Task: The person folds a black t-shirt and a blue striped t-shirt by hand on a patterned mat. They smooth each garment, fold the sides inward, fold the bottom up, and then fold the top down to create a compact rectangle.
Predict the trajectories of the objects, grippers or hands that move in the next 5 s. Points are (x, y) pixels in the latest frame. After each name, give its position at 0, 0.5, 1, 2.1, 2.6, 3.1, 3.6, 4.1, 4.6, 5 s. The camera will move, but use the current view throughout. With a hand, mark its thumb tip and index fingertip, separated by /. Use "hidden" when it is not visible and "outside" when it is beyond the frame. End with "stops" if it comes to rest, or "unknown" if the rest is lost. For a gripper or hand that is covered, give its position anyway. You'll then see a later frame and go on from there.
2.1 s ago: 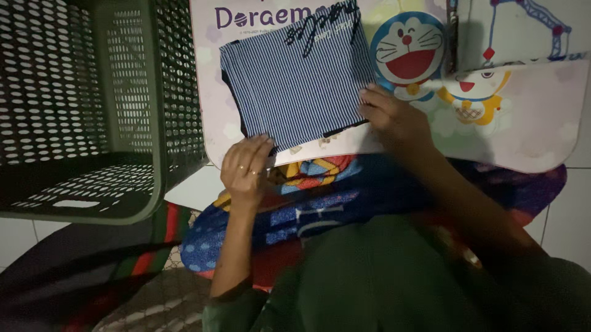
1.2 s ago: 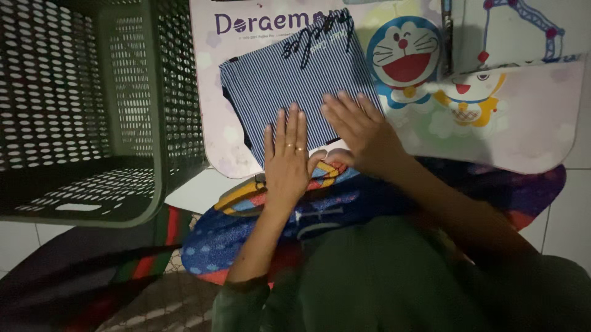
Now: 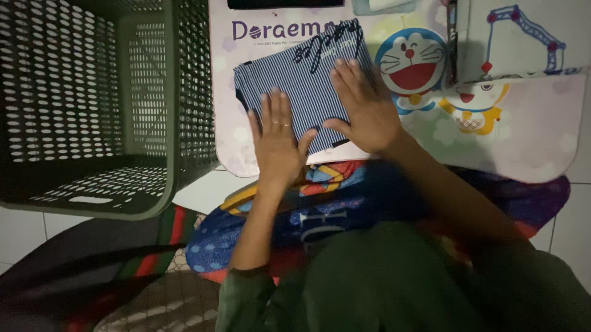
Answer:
blue striped t-shirt: (305, 95) (308, 99) (312, 98) (329, 88) (295, 116) (287, 12) outside outside outside outside
left hand: (316, 130)/(279, 95) (303, 101)/(250, 64) (306, 98)/(255, 66) (254, 113)/(288, 91) (222, 104)/(264, 71) (210, 10)/outside outside outside outside outside
right hand: (325, 125)/(339, 71) (309, 103)/(318, 49) (335, 90)/(368, 40) (329, 103)/(309, 60) (348, 111)/(343, 86) (340, 23)/outside outside outside outside outside

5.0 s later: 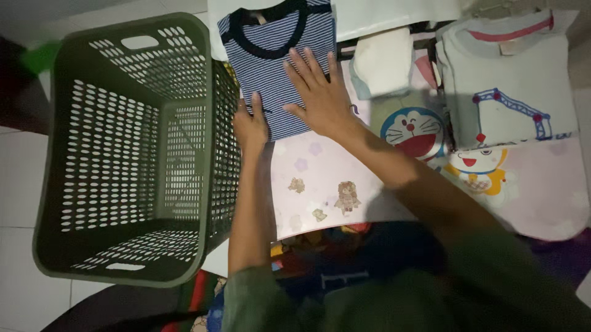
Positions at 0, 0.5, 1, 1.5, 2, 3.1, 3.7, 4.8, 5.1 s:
blue striped t-shirt: (282, 72) (292, 113) (279, 100) (282, 98) (284, 103) (283, 115) stops
white t-shirt with crane print: (506, 81) (506, 81) (506, 81) (506, 81) (506, 81) (498, 89) (444, 135) (386, 174) (398, 177)
left hand: (254, 92)/(249, 96) (260, 130)/(245, 138) (245, 90)/(232, 86) (291, 94)/(272, 68) (293, 113)/(273, 87) (476, 150)/(460, 147) (398, 157)/(392, 157) (437, 203)/(397, 149) (432, 219)/(428, 157)
right hand: (283, 107)/(287, 60) (316, 96)/(336, 58) (309, 76)/(326, 44) (290, 100)/(303, 62) (295, 122)/(308, 82) (564, 122)/(589, 121) (496, 177)/(504, 167) (492, 154)/(494, 131) (499, 150)/(499, 131)

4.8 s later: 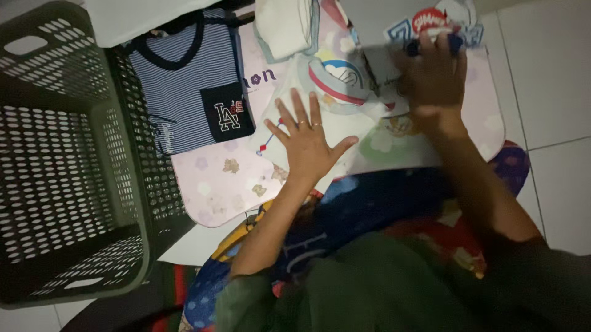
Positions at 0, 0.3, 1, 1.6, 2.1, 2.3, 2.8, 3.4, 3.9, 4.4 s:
white t-shirt with crane print: (319, 124) (331, 125) (330, 120) (280, 151) (283, 151) (292, 153) (304, 153) (298, 143) (292, 139) (292, 134)
left hand: (357, 141)/(310, 95) (355, 157)/(339, 97) (301, 89)/(314, 69) (157, 183)/(161, 168) (227, 151)/(198, 129) (230, 152)/(202, 132) (232, 158)/(215, 152) (169, 114)/(160, 108) (186, 119)/(162, 102) (181, 127)/(155, 105)
right hand: (404, 82)/(399, 58) (408, 77)/(403, 57) (351, 162)/(360, 151) (228, 227)/(223, 216) (296, 142)/(295, 94) (314, 144)/(312, 95) (330, 134)/(324, 95) (335, 98)/(334, 81) (335, 101)/(338, 94) unknown

